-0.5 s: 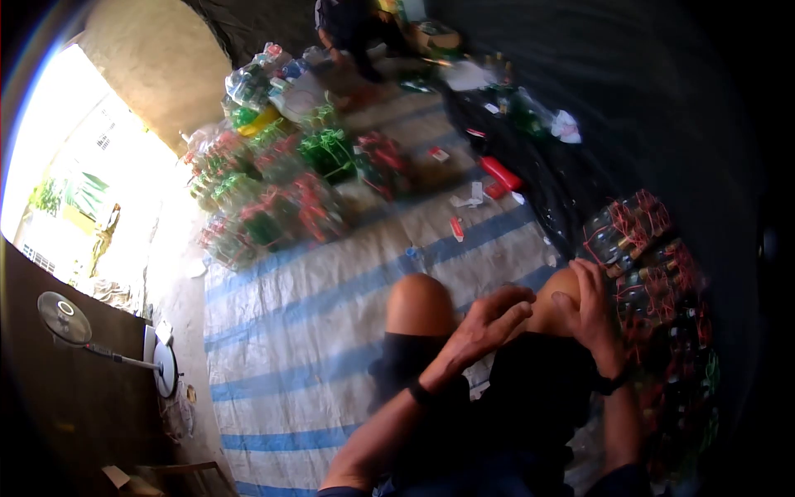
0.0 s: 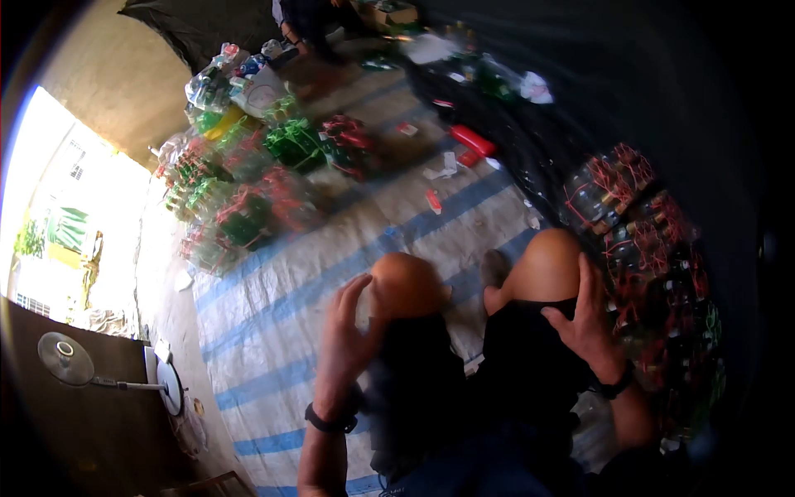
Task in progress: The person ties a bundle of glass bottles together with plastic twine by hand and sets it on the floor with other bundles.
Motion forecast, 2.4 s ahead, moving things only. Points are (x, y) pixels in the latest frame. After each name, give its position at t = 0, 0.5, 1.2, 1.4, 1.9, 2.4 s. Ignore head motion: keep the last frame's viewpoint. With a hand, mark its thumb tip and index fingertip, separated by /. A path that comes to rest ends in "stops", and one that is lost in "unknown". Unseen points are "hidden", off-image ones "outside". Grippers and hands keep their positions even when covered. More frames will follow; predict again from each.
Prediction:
left hand: (384, 312)/(369, 272) (355, 361)/(354, 325) (389, 368)/(359, 321) (373, 411)/(354, 369) (356, 443)/(356, 429) (288, 428)/(292, 420)
right hand: (550, 305)/(584, 250) (548, 317)/(586, 266) stops

